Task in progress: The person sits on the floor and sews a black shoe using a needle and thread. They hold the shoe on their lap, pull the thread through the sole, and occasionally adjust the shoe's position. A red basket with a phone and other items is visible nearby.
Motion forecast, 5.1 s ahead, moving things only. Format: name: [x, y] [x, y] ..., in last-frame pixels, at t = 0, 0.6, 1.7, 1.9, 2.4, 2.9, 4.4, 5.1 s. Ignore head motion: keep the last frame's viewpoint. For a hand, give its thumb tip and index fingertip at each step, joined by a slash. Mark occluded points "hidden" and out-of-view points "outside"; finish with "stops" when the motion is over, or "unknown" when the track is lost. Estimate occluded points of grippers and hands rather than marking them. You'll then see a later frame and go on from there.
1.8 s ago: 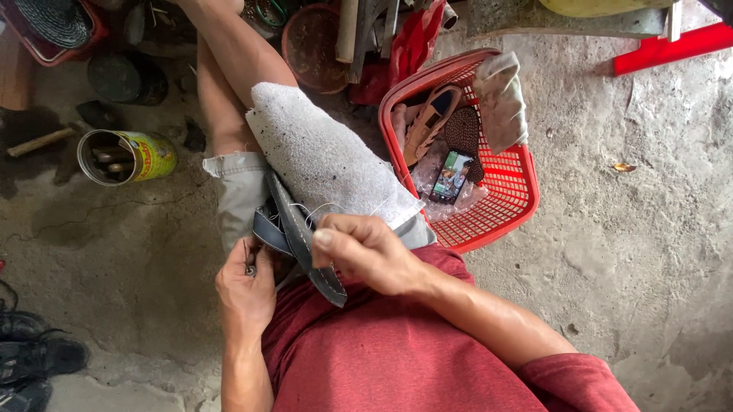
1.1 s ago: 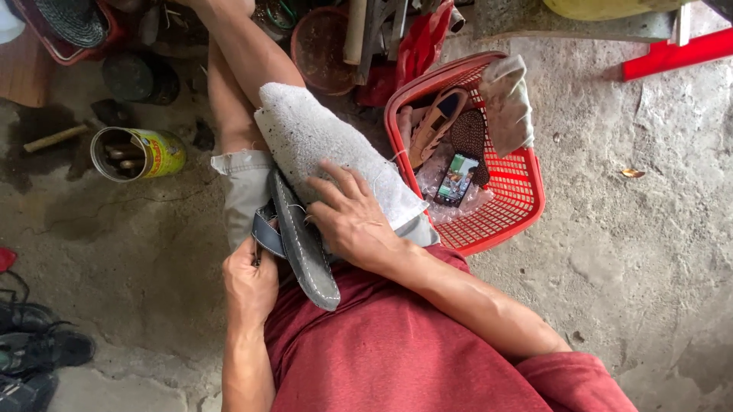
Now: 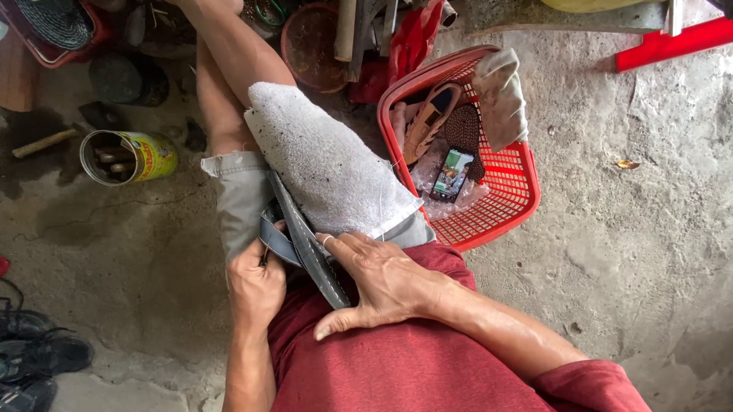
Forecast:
black stitched sandal: [302, 240] [299, 239] [329, 220] [329, 220] [327, 221] [353, 204] [357, 210] [309, 234]
sewing awl needle: [263, 259] [266, 258] [294, 226] [291, 228] [289, 229] [204, 252] [320, 202] hidden
white thread: [326, 240] [321, 250] [353, 207] [351, 207] [338, 203] hidden hidden [328, 229]
left hand: [272, 252]/[284, 225] [273, 246]/[286, 225] [304, 220]/[319, 214] [305, 218]/[319, 222] [298, 223]/[311, 213] [222, 248]/[213, 225] [306, 236]/[320, 208] [261, 241]/[273, 231]
right hand: [322, 339]/[320, 235] [314, 316]/[312, 246] [333, 263]/[337, 202] [328, 253]/[334, 197] [330, 240]/[327, 192] [354, 217]/[357, 220] [360, 229]/[368, 214] [328, 269]/[317, 215]

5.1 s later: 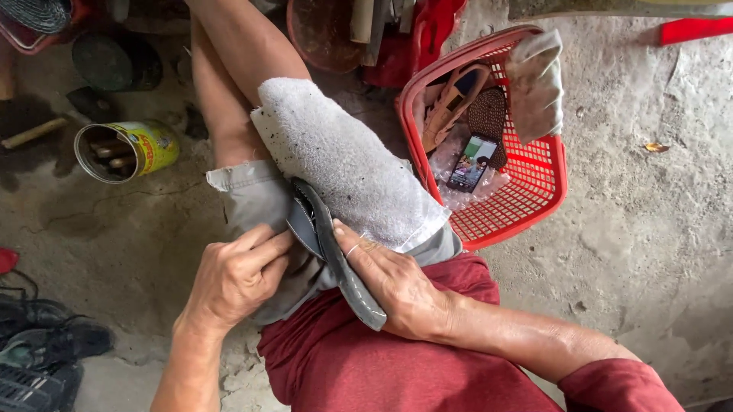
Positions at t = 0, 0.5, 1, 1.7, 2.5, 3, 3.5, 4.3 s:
black stitched sandal: [330, 250] [318, 241] [306, 235] [296, 241] [301, 247] [301, 245] [296, 255] [331, 239]
white thread: [353, 247] [342, 237] [328, 229] [332, 210] [302, 208] [302, 209] [301, 209] [349, 222]
left hand: [276, 254]/[290, 244] [265, 233]/[274, 238] [273, 222]/[269, 219] [262, 224]/[272, 224] [271, 226]/[272, 237] [267, 222]/[272, 234] [249, 248]/[235, 257] [320, 239]/[285, 238]
right hand: [352, 289]/[340, 234] [330, 276]/[323, 223] [326, 280]/[314, 213] [363, 228]/[351, 211] [314, 213]/[300, 205] [320, 200]/[291, 196] [320, 205]/[301, 192] [351, 270]/[343, 218]

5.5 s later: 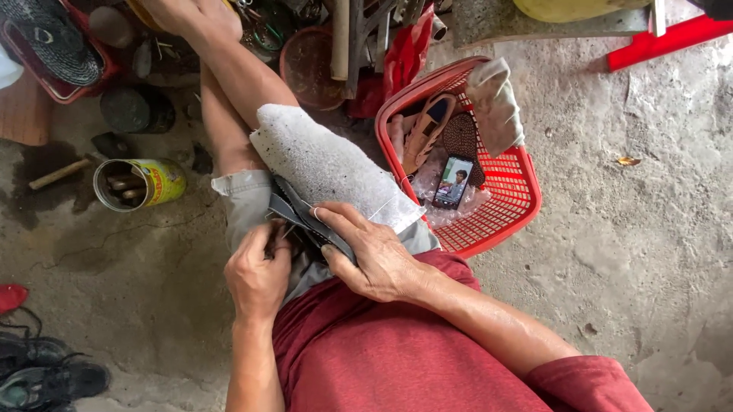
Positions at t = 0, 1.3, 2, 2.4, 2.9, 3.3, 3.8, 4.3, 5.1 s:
black stitched sandal: [312, 224] [316, 227] [318, 228] [331, 233] [324, 230] [340, 218] [348, 209] [347, 211] [312, 234]
sewing awl needle: [273, 243] [277, 236] [295, 241] [317, 244] [317, 243] [312, 224] [306, 219] [311, 211] hidden
white thread: [315, 213] [288, 212] [286, 222] [312, 229] [315, 234] [310, 220] [285, 227] [311, 203] [323, 220]
left hand: [280, 235]/[282, 228] [287, 222]/[288, 220] [292, 255]/[299, 257] [323, 259]/[329, 261] [322, 254]/[329, 261] [319, 249]/[329, 254] [299, 253]/[303, 221] [303, 237]/[313, 209] [271, 250]/[288, 239]
right hand: [327, 249]/[314, 211] [336, 243]/[324, 209] [346, 248]/[352, 242] [436, 164]/[432, 181] [347, 255]/[341, 216] [375, 225]/[376, 233] [389, 202]/[391, 214] [390, 207]/[393, 219] [326, 269]/[314, 215]

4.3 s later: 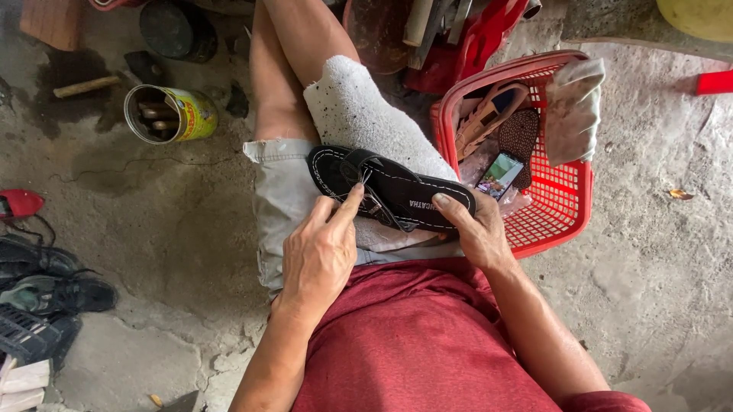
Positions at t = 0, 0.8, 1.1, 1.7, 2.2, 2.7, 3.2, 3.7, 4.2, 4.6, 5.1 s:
black stitched sandal: [392, 190] [363, 213] [354, 216] [344, 214] [328, 222] [336, 224] [340, 228] [343, 225] [345, 226] [344, 223] [371, 213]
sewing awl needle: [361, 185] hidden hidden hidden hidden hidden hidden hidden hidden [254, 237] [332, 219]
white thread: [362, 177] [382, 203] [372, 199] [383, 208] [374, 213] [399, 179] [377, 231] [435, 170] [442, 159] [420, 173] [336, 200]
left hand: [348, 213]/[362, 183] [312, 220]/[332, 212] [304, 207]/[316, 217] [293, 203]/[302, 211] [297, 204]/[290, 212] [304, 205]/[295, 218] [311, 206]/[301, 223] [310, 203]/[301, 221] [306, 214]/[281, 226] [283, 240]/[255, 251] [366, 226]/[328, 230]
right hand: [441, 195]/[439, 208] [374, 255]/[376, 196] [371, 259]/[364, 199] [365, 269]/[360, 199] [394, 255]/[390, 240] [430, 196]/[433, 184] [379, 238]/[373, 235] [358, 193]/[344, 187] [367, 199]/[351, 173] [375, 225]/[368, 219] [383, 255]/[390, 192]

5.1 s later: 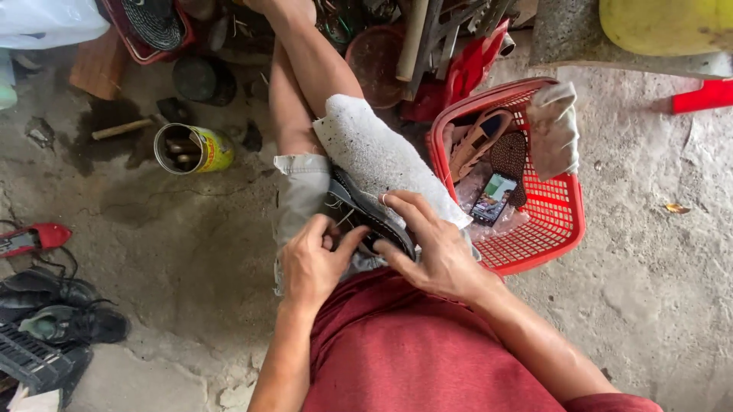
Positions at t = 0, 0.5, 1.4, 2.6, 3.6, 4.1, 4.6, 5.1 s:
black stitched sandal: [369, 214] [377, 213] [376, 214] [375, 214] [373, 212] [369, 216] [358, 223] [351, 221]
sewing awl needle: [337, 225] [320, 214] [312, 215] [337, 217] [288, 215] [267, 228] [296, 229] [310, 232]
white thread: [339, 206] [339, 201] [333, 200] [342, 203] [341, 211] [322, 224] [412, 241] [386, 191]
left hand: [368, 232]/[333, 237] [332, 208]/[338, 202] [328, 201]/[321, 199] [336, 219]/[330, 227] [327, 223]/[328, 222] [309, 238]/[316, 243] [313, 224]/[317, 228] [328, 224]/[326, 224]
right hand: [380, 250]/[385, 195] [393, 233]/[383, 198] [394, 234]/[389, 217] [392, 236]/[404, 240] [392, 236]/[403, 239] [381, 246]/[386, 230] [439, 238]/[446, 217] [427, 196]/[423, 180]

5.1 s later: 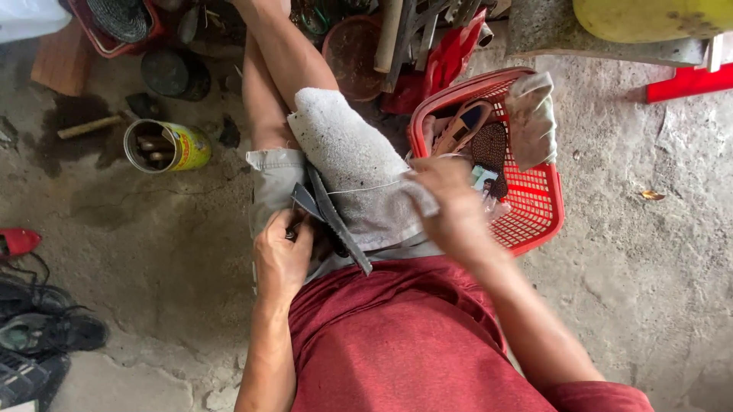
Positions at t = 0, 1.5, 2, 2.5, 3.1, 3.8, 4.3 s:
black stitched sandal: [332, 220] [350, 219] [366, 204] [367, 206] [367, 206] [329, 222] [319, 232]
sewing awl needle: [291, 231] [321, 213] [322, 211] [342, 198] [339, 197] hidden hidden
white thread: [366, 188] [380, 213] hidden hidden hidden [393, 213] [352, 220]
left hand: [309, 223]/[307, 223] [325, 216]/[334, 213] [303, 232]/[314, 214] [327, 230]/[342, 201] [322, 224]/[341, 200] [293, 233]/[297, 230] [279, 230]/[286, 218]
right hand: [408, 192]/[403, 177] [367, 247]/[370, 216] [400, 201]/[402, 209] [399, 205]/[404, 215] [398, 213]/[402, 214] [347, 275]/[338, 214] [367, 275]/[353, 236]

